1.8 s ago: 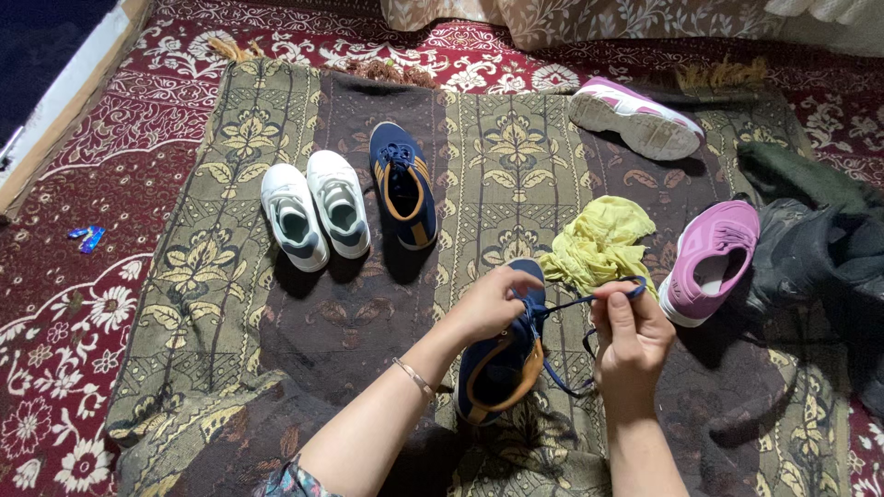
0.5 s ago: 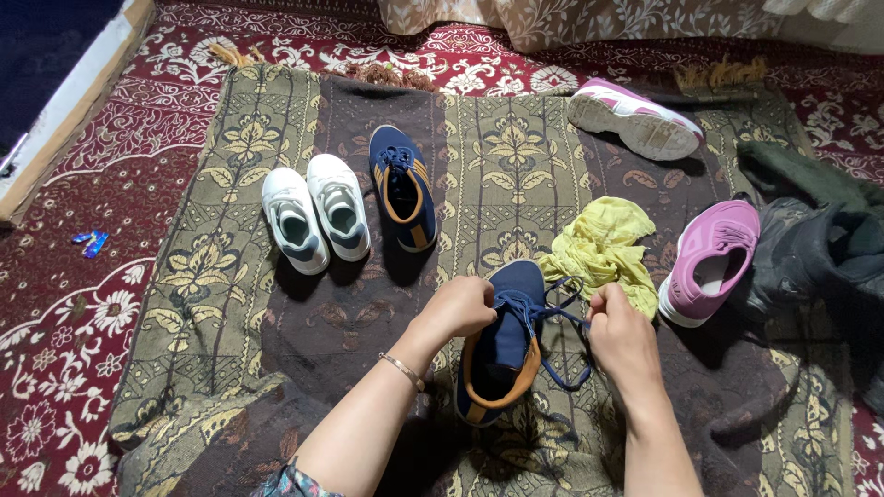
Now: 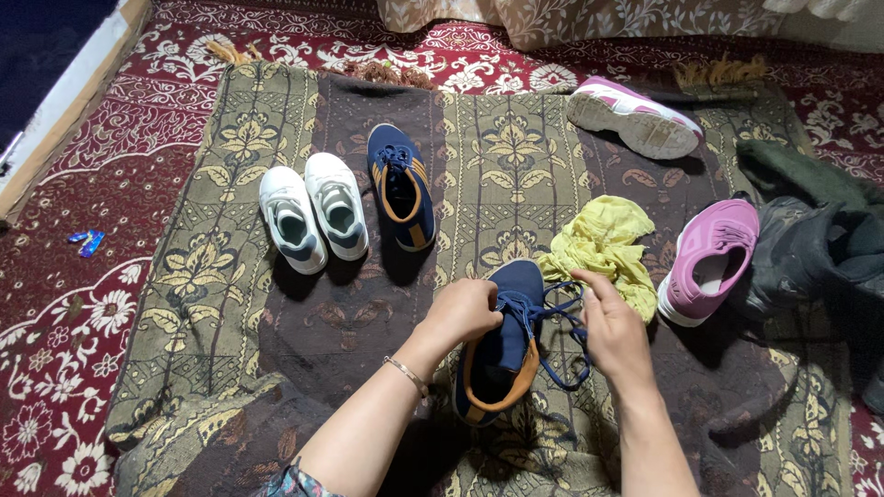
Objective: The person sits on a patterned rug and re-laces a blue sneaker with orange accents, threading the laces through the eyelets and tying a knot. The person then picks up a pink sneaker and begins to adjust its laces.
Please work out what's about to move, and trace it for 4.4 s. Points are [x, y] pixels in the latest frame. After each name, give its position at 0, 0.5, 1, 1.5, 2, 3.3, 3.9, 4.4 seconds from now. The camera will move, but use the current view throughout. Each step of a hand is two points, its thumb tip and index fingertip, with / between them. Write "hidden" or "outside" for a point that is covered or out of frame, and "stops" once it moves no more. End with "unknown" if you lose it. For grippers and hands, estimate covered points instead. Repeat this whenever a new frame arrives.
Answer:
left hand: [493, 315]/[488, 307] [489, 312]/[480, 309] [486, 314]/[493, 306] [485, 313]/[492, 307] [488, 316]/[493, 310] [462, 260]/[465, 269] [453, 235]/[450, 225] [461, 260]/[461, 260]
right hand: [590, 294]/[576, 279] [571, 309]/[545, 301] [520, 307]/[517, 308] [512, 317]/[504, 302] [507, 316]/[516, 315] [517, 311]/[516, 302] [570, 302]/[562, 293] [547, 311]/[539, 297]

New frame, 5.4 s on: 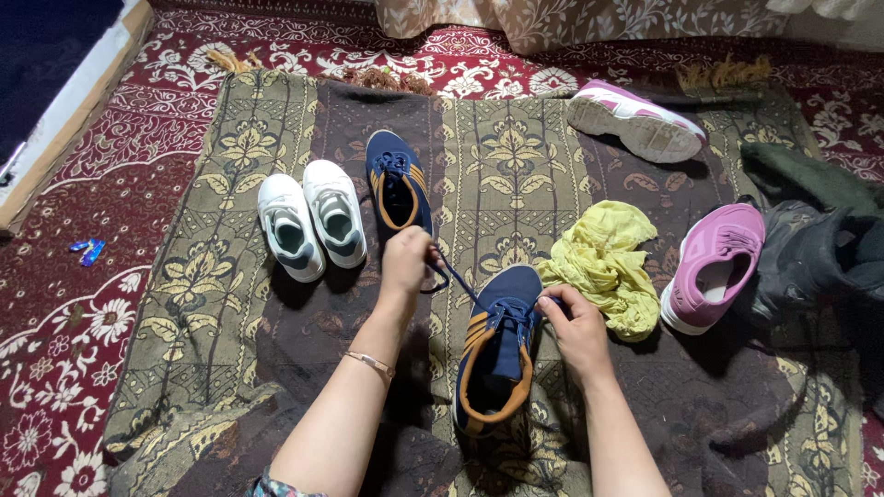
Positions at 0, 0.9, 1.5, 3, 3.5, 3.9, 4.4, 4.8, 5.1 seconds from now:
left hand: [433, 241]/[435, 247] [505, 303]/[499, 307] [507, 309]/[501, 309] [503, 323]/[504, 320] [460, 278]/[464, 264] [483, 326]/[484, 310] [465, 324]/[484, 303] stops
right hand: [542, 300]/[538, 299] [538, 317]/[538, 312] [512, 323]/[524, 320] [588, 307]/[587, 284] [531, 317]/[530, 308] [503, 338]/[512, 327] [531, 301]/[528, 302] [516, 325]/[519, 335] [547, 295]/[548, 302]

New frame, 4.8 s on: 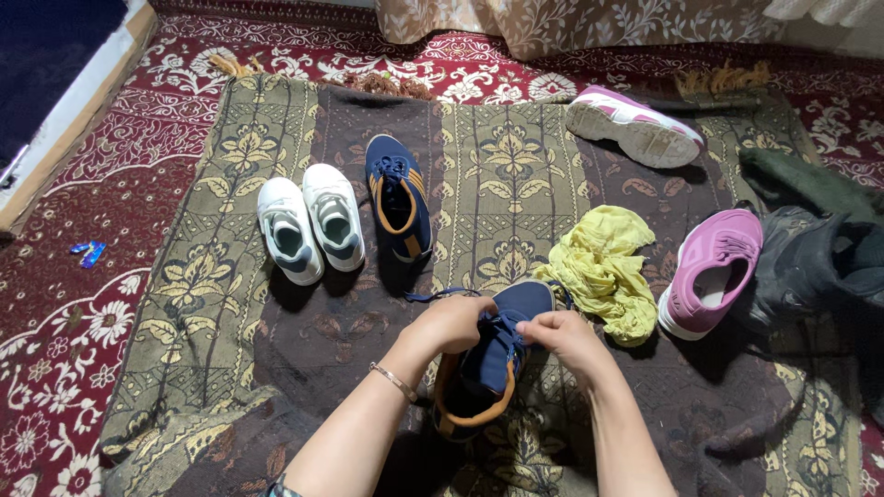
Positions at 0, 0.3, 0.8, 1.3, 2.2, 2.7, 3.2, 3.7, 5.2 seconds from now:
left hand: [466, 332]/[493, 312] [464, 327]/[487, 310] [474, 334]/[478, 329] [471, 333]/[477, 328] [468, 334]/[472, 332] [465, 331]/[471, 328] [466, 330]/[479, 315] [485, 334]/[478, 323] [488, 326]/[495, 315]
right hand: [516, 329]/[519, 338] [547, 299]/[548, 306] [503, 327]/[508, 303] [539, 304]/[546, 308] [506, 327]/[513, 320] [663, 284]/[666, 289] [656, 286]/[654, 277] [562, 296]/[557, 297] [527, 317]/[528, 313]

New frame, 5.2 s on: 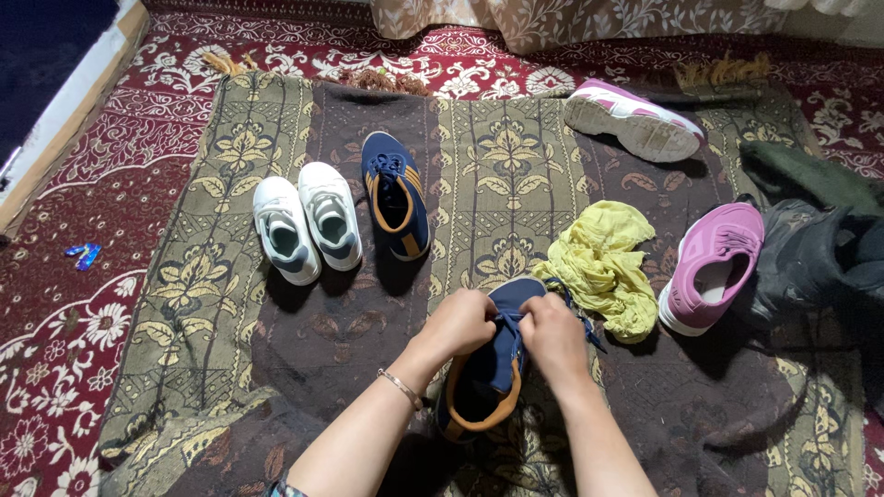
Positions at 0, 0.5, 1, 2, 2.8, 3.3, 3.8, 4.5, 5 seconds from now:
navy sneaker with orange trim and blue laces: [489, 359] [500, 341] [498, 341] [498, 349] stops
left hand: [487, 324]/[494, 313] [487, 306]/[485, 301] [484, 308]/[486, 304] [492, 315]/[496, 312] [491, 305]/[489, 301] [422, 238]/[416, 228] [488, 303]/[489, 302] [491, 318]/[493, 305] [458, 286]/[461, 282]
right hand: [526, 315]/[527, 310] [540, 313]/[542, 306] [521, 300]/[520, 300] [508, 311]/[515, 315] [505, 319]/[508, 315] [528, 306]/[526, 299] [516, 317]/[524, 296] [514, 331]/[522, 299] [516, 335]/[523, 301]

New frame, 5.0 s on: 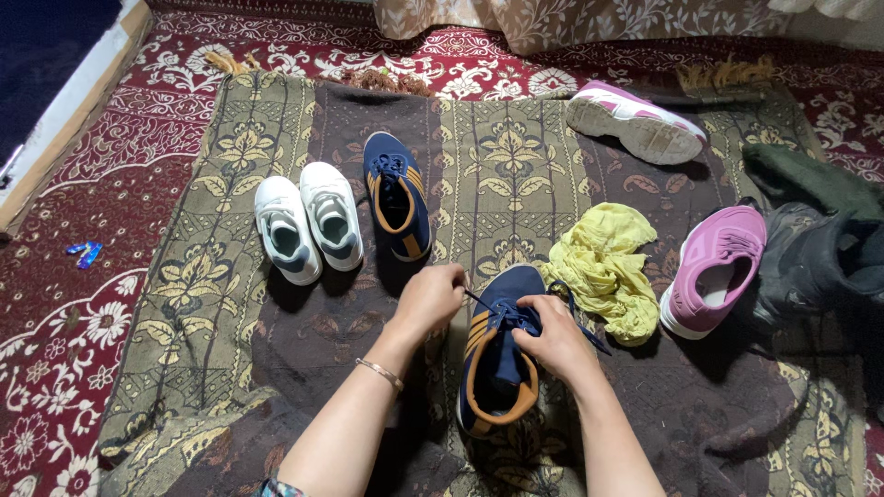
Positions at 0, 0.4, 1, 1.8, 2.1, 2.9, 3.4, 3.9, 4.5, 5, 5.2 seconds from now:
left hand: [459, 286]/[462, 282] [449, 278]/[450, 277] [490, 309]/[471, 304] [479, 350]/[479, 313] [507, 314]/[482, 316] [466, 252]/[471, 272] [449, 244]/[454, 265] [452, 246]/[456, 268] [447, 236]/[453, 258] [468, 244]/[470, 255] [520, 297]/[528, 289]
right hand: [516, 335]/[523, 302] [516, 335]/[523, 301] [534, 314]/[534, 301] [541, 343]/[543, 316] [558, 316]/[554, 304] [532, 336]/[535, 327] [555, 303]/[558, 305] [582, 287]/[584, 279] [584, 287]/[583, 278] [608, 284]/[607, 276] [540, 302]/[532, 290]

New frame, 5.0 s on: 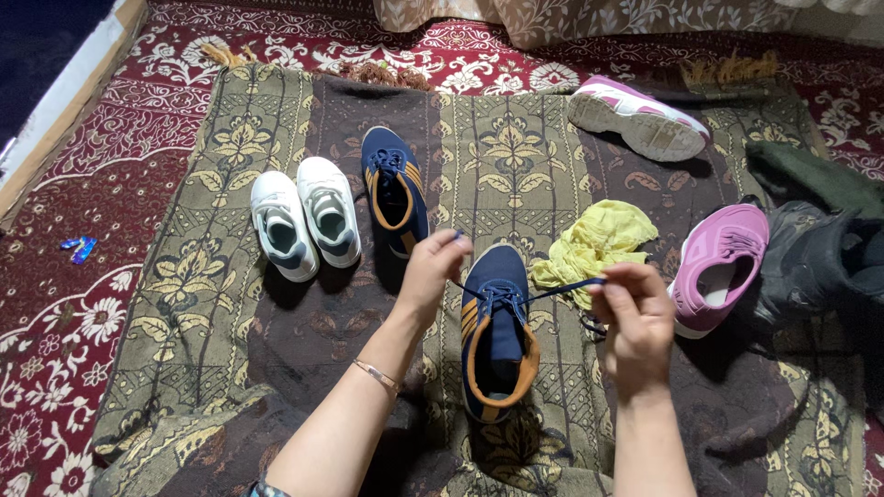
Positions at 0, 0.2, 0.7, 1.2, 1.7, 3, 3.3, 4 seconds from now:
left hand: [467, 242]/[470, 253] [520, 296]/[528, 287] [464, 242]/[465, 252] [482, 263]/[478, 259] [479, 315]/[472, 311] [481, 316]/[484, 313] [488, 313]/[487, 315] [497, 266]/[502, 258]
right hand: [608, 283]/[608, 275] [540, 300]/[532, 289] [654, 275]/[659, 267] [721, 281]/[726, 275] [610, 274]/[607, 266] [500, 315]/[505, 311] [501, 316]/[506, 311] [496, 309]/[497, 294]

